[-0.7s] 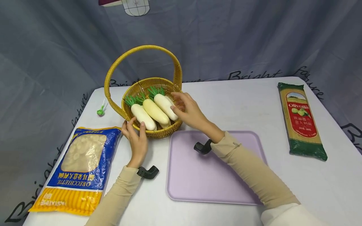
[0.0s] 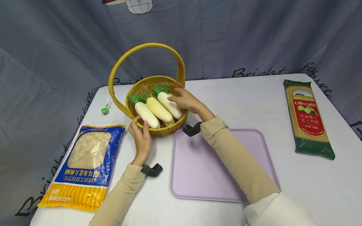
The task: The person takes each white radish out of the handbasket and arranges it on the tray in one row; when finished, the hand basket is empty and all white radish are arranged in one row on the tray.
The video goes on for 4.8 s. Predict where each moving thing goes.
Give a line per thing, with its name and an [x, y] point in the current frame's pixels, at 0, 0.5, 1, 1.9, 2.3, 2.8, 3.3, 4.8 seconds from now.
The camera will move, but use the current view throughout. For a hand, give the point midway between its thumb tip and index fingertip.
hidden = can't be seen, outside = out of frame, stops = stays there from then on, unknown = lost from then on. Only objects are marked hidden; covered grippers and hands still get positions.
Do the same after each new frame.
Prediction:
white radish with green leaves: [169, 104] [168, 104] [168, 103] [174, 99] [189, 120] [192, 169] [179, 171] [179, 171]
right hand: [174, 93] [174, 97] [173, 97] [179, 95] [197, 118] [198, 167] [192, 168] [169, 94]

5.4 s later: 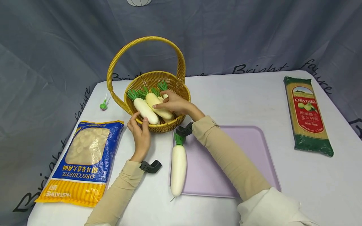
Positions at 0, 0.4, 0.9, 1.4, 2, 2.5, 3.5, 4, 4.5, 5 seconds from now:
pale yellowish radish with green leaves: [158, 106] [158, 105] [160, 103] [159, 103] [175, 98] [207, 135] [195, 165] stops
right hand: [160, 100] [158, 102] [159, 100] [160, 98] [179, 92] [212, 136] [199, 167] [204, 162] [211, 148] [203, 116]

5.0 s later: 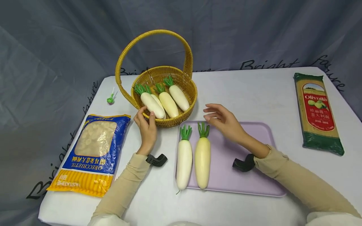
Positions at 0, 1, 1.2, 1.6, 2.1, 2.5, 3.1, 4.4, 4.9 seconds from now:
white radish with green leaves: [152, 105] [152, 105] [152, 105] [152, 105] [152, 105] [152, 105] [153, 105] [183, 95] [222, 115]
right hand: [210, 112] [169, 81] [166, 82] [161, 93] [158, 100] [157, 101] [157, 101] [192, 92] [233, 115]

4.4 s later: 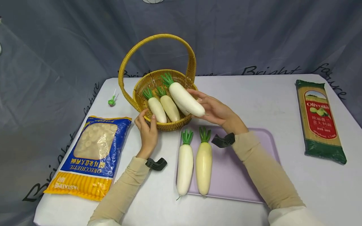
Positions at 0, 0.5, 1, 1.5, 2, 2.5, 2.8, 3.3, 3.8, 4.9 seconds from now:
white radish with green leaves: [186, 99] [225, 120] [233, 150] [224, 164] [222, 168] stops
right hand: [195, 96] [235, 121] [243, 151] [233, 168] [231, 170] [236, 165] [249, 145] [237, 105] [201, 92] [178, 85]

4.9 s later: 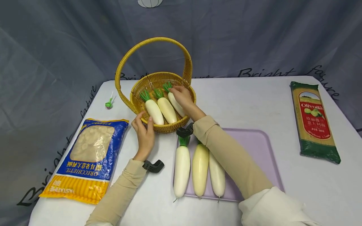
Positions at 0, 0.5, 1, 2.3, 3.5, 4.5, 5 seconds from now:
white radish with green leaves: [177, 104] [177, 103] [175, 104] [167, 97] [228, 120] [234, 165] [227, 165]
right hand: [175, 87] [173, 97] [174, 101] [168, 92] [236, 115] [243, 159] [241, 161]

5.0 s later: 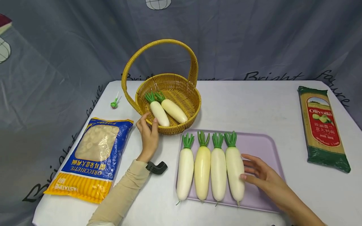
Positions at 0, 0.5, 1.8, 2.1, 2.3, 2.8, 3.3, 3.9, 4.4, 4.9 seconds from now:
white radish with green leaves: [235, 172] [241, 182] stops
right hand: [246, 165] [253, 156] [193, 96] [185, 93] [181, 92] [178, 98] [178, 104] [177, 103] [171, 107] [169, 107]

